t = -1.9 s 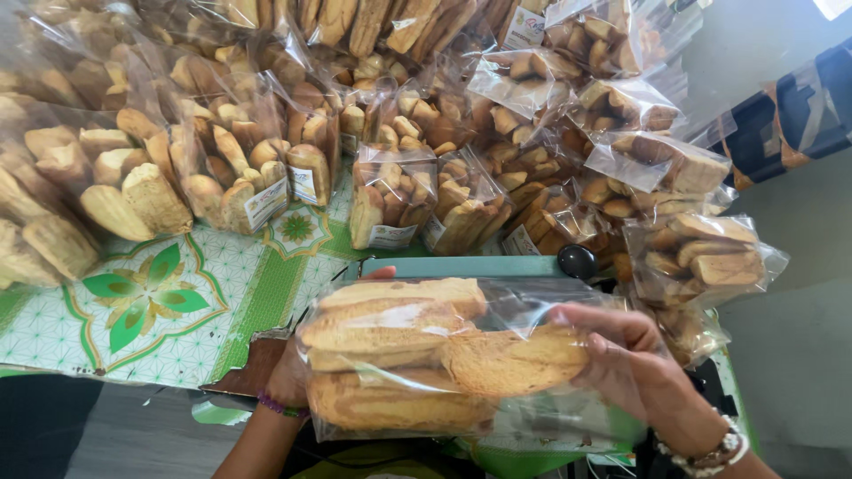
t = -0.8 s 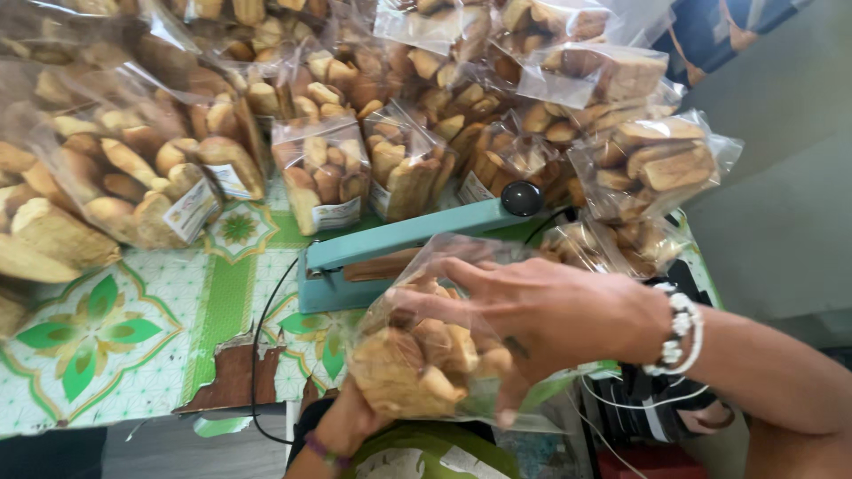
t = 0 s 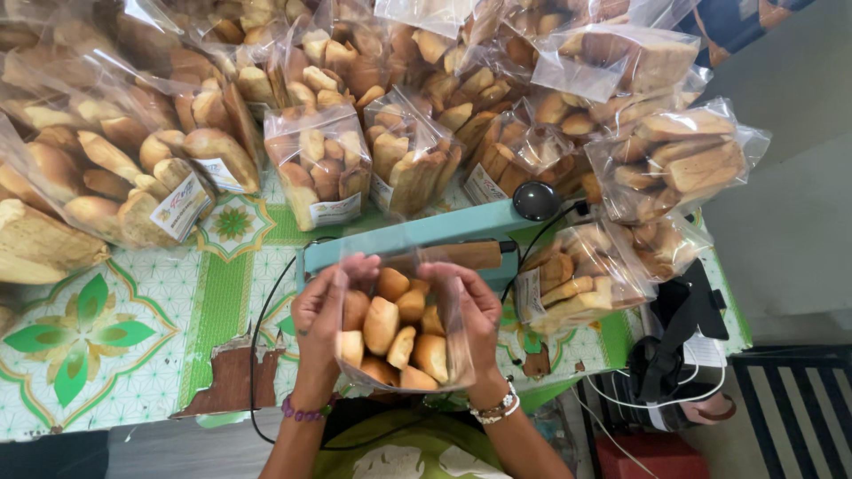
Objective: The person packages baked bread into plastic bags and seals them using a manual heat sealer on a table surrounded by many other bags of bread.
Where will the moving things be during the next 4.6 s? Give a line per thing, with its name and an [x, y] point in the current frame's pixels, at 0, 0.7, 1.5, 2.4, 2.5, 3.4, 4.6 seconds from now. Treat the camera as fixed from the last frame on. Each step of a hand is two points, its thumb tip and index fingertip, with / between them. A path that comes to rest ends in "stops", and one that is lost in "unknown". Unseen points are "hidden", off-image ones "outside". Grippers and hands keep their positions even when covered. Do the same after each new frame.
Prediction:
clear plastic bag of bread: [397, 327] [399, 328] [444, 367] [455, 315] [456, 315] [460, 315] [453, 319]
left hand: [340, 273]/[361, 258] [346, 277]/[370, 266] [410, 317]/[419, 310] [419, 268]/[422, 243] [417, 263]/[422, 249] [434, 301]/[442, 269] [430, 280]/[426, 275]
right hand: [460, 282]/[442, 266] [440, 283]/[425, 260] [493, 306]/[493, 294] [501, 247]/[500, 236] [506, 251]/[504, 244] [503, 300]/[480, 278] [497, 286]/[497, 280]

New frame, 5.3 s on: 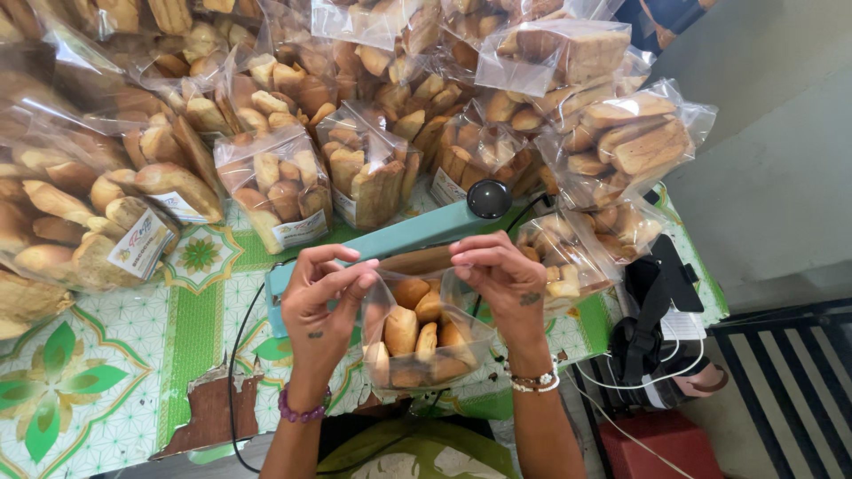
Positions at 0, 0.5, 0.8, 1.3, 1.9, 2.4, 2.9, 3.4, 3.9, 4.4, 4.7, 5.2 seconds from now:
clear plastic bag of bread: [418, 330] [416, 328] [419, 327] [416, 327] [417, 325] [414, 332] [414, 347] [409, 344] [403, 349] [394, 345] [398, 347] [399, 339]
left hand: [370, 279]/[368, 264] [371, 333]/[379, 301] [378, 302]/[382, 290] [390, 299]/[390, 291] [383, 297]/[381, 289] [382, 299]/[310, 242] [384, 338]/[346, 289] [376, 303]/[341, 265] [401, 321]/[392, 306] [337, 328]/[334, 319] [394, 344]/[389, 316] [394, 334]/[396, 307]
right hand: [460, 272]/[463, 261] [478, 325]/[453, 293] [457, 286]/[451, 279] [442, 299]/[441, 284] [445, 288]/[446, 281] [446, 289]/[477, 272] [462, 322]/[496, 282] [436, 310]/[418, 283] [420, 317]/[422, 304] [413, 320]/[408, 306] [417, 314]/[408, 305] [423, 308]/[411, 298]

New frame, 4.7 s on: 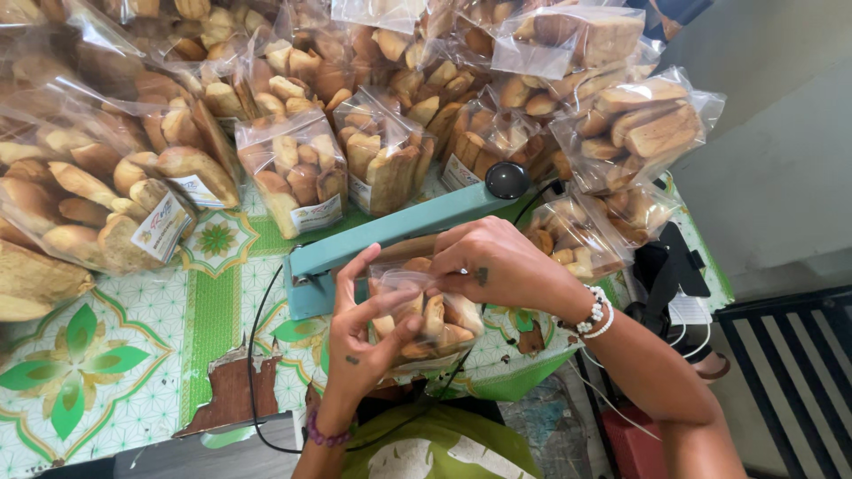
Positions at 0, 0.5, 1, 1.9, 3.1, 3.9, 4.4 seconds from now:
left hand: [419, 321]/[413, 294] [419, 311]/[420, 284] [421, 302]/[422, 297] [407, 294]/[391, 253] [422, 306]/[419, 291] [422, 303]/[417, 294] [422, 305]/[408, 292]
right hand: [442, 291]/[433, 282] [448, 285]/[437, 275] [441, 301]/[428, 276] [456, 300]/[430, 270] [449, 303]/[449, 285] [433, 299]/[449, 285] [442, 299]/[452, 283]

